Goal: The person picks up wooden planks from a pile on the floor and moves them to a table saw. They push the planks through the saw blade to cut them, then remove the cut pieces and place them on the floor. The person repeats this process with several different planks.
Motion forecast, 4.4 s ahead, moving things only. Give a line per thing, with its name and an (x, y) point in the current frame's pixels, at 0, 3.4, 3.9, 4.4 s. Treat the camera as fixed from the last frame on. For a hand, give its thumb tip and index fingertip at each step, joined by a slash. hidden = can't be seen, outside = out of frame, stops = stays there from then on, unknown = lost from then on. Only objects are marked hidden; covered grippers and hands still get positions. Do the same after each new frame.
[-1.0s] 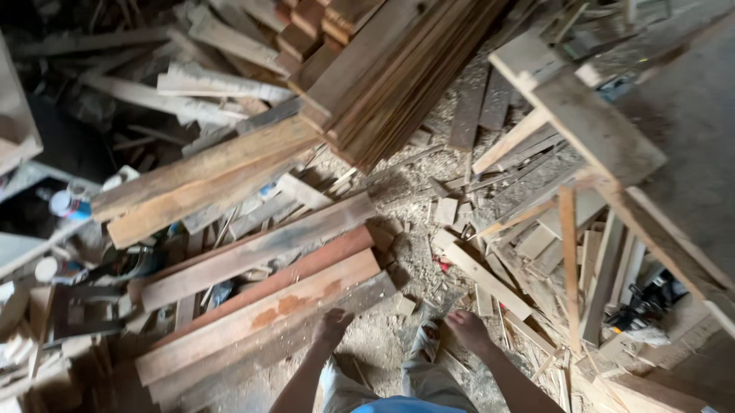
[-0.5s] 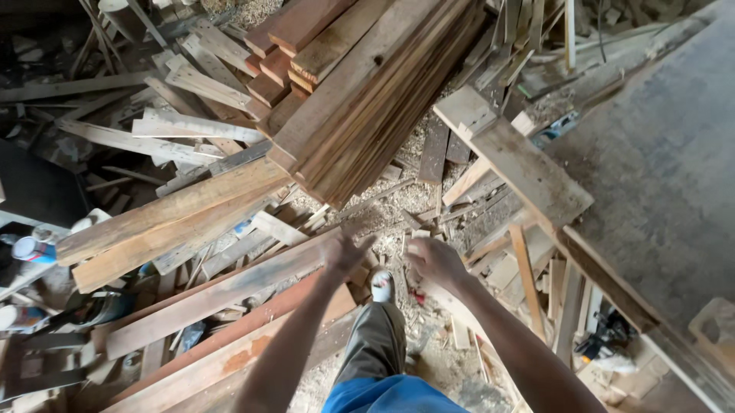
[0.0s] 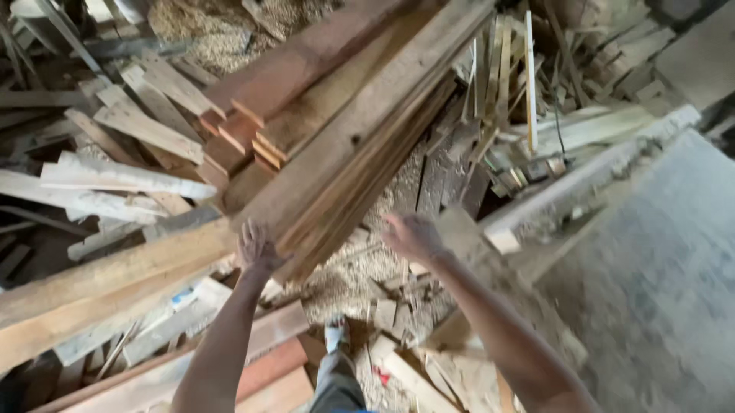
long wooden plank: (358, 120) outside outside outside
left hand: (299, 253)/(264, 225) (610, 202)/(606, 196) unknown
right hand: (381, 231)/(385, 220) outside outside outside

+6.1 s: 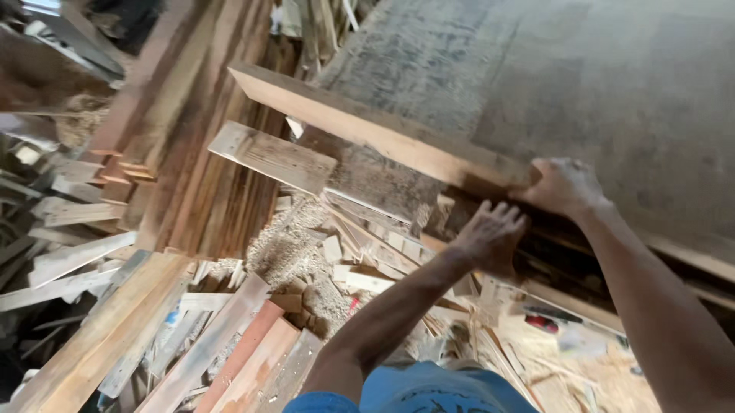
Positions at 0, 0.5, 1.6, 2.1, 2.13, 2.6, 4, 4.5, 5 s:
long wooden plank: (505, 178) (534, 193) (447, 162) (406, 184) (395, 193) (501, 206) (450, 184) (436, 194) (542, 243)
left hand: (514, 282)/(524, 233) (520, 195)/(500, 176) unknown
right hand: (507, 199)/(536, 187) (534, 207)/(544, 202) (436, 195)/(458, 148) (410, 223)/(425, 164) (422, 225)/(441, 167) (518, 254)/(549, 199) (610, 244)/(603, 240) (588, 248)/(590, 253) (610, 271)/(641, 251)

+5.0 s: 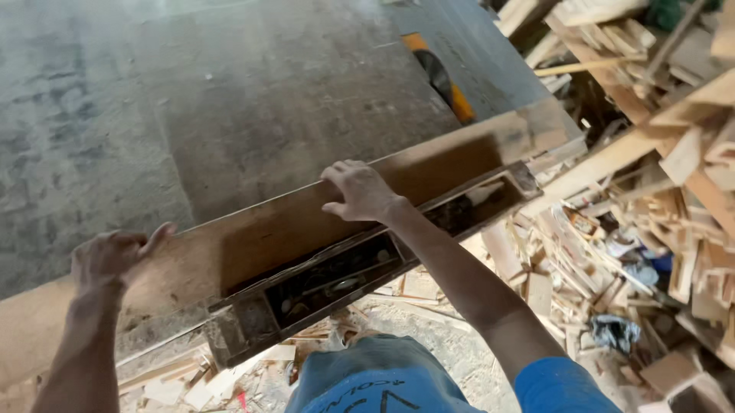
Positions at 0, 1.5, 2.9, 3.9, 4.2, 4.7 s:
long wooden plank: (270, 235) (212, 238) (230, 234) (218, 226) (204, 242) (233, 231)
left hand: (172, 237)/(151, 263) (151, 226)/(137, 266) (157, 228)/(135, 268) (155, 219)/(143, 253) (171, 225)/(159, 241) (262, 259)/(220, 210)
right hand: (321, 214)/(322, 185) (291, 211)/(300, 176) (295, 205)/(304, 175) (298, 186)/(309, 161) (305, 199)/(311, 165) (323, 195)/(327, 170)

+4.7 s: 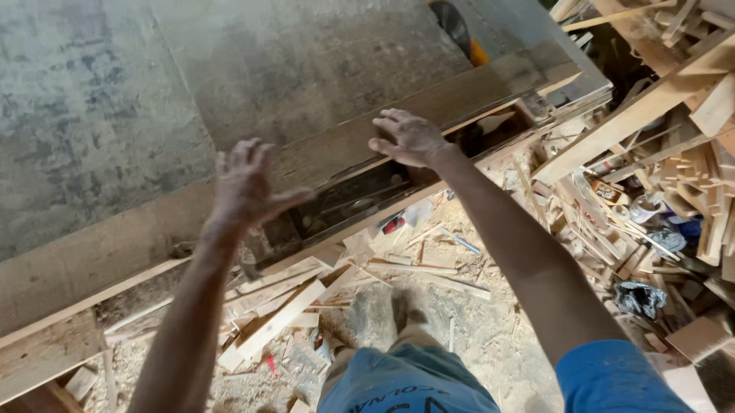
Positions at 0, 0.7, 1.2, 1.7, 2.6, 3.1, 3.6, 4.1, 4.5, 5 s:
long wooden plank: (287, 178) (348, 142) (339, 130) (324, 116) (311, 103) (310, 98) (306, 91) (303, 86) (307, 78) (303, 76)
wooden saw sled with box fence: (322, 69) (372, 43) (359, 28) (335, 22) (316, 21) (316, 13) (310, 12) (304, 11) (304, 7) (297, 9)
left hand: (312, 201)/(277, 156) (347, 195)/(317, 143) (343, 180)/(313, 127) (330, 163)/(301, 113) (325, 147)/(295, 100) (323, 139)/(292, 93) (319, 134)/(288, 88) (315, 128)/(285, 84) (317, 116)/(286, 74) (315, 112)/(285, 72)
right hand: (370, 150)/(376, 129) (370, 135)/(375, 119) (363, 117)/(370, 110) (349, 102)/(358, 92) (343, 90)/(353, 79) (340, 83)/(350, 74) (336, 77)/(347, 68) (333, 72)/(344, 64) (333, 65)/(344, 60) (331, 62)/(341, 58)

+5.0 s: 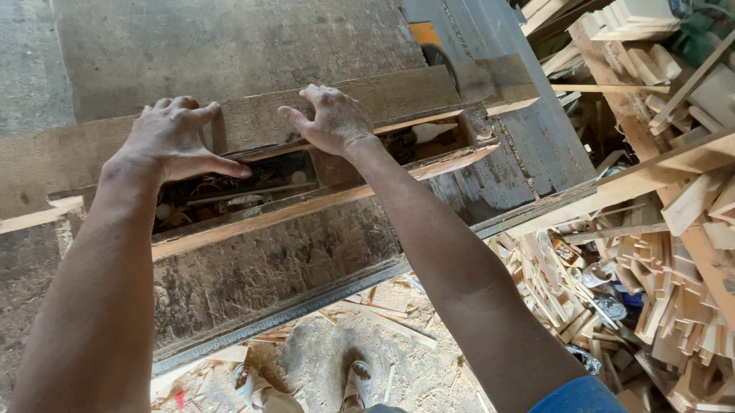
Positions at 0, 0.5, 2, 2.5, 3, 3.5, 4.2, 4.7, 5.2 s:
long wooden plank: (243, 124) (242, 120) (192, 114) (151, 115) (159, 153) (169, 245) (159, 237) (128, 241) (80, 228)
wooden saw sled with box fence: (241, 44) (240, 44) (236, 9) outside (260, 19) (269, 67) (289, 106) stops
left hand: (249, 180)/(222, 110) (248, 175)/(220, 105) (251, 160)/(219, 96) (248, 160)/(219, 93) (259, 207)/(231, 133) (284, 280)/(248, 196) (136, 202)/(114, 214) (47, 214)/(36, 236) outside
right hand: (282, 116)/(303, 105) (281, 111)/(302, 98) (285, 100)/(301, 83) (277, 110)/(292, 72) (283, 154)/(308, 111) (307, 222)/(326, 169) (242, 235)/(243, 188) (237, 226)/(245, 179) (176, 204)/(223, 159)

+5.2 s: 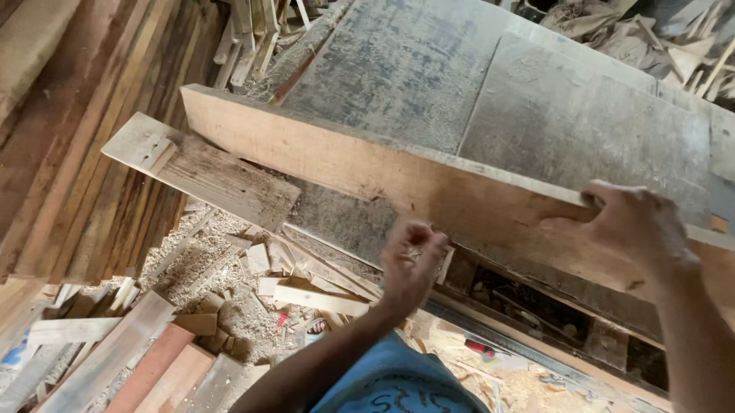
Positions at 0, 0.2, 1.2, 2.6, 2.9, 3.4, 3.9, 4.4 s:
long wooden plank: (471, 201) (473, 200) (493, 136) (501, 282) (479, 266) (486, 267) (480, 274) (458, 263)
left hand: (440, 241)/(437, 250) (464, 262)/(475, 268) (443, 285)/(440, 280) (534, 267)/(506, 250) (483, 252)/(474, 229) (406, 267)/(431, 214) (393, 280)/(431, 223) (352, 263)/(395, 209)
right hand: (550, 228)/(585, 222) (550, 236)/(606, 214) (556, 363)/(529, 329) (552, 290)/(571, 272) (539, 280)/(555, 268) (550, 289)/(561, 280) (546, 295)/(558, 288) (511, 281)/(524, 277)

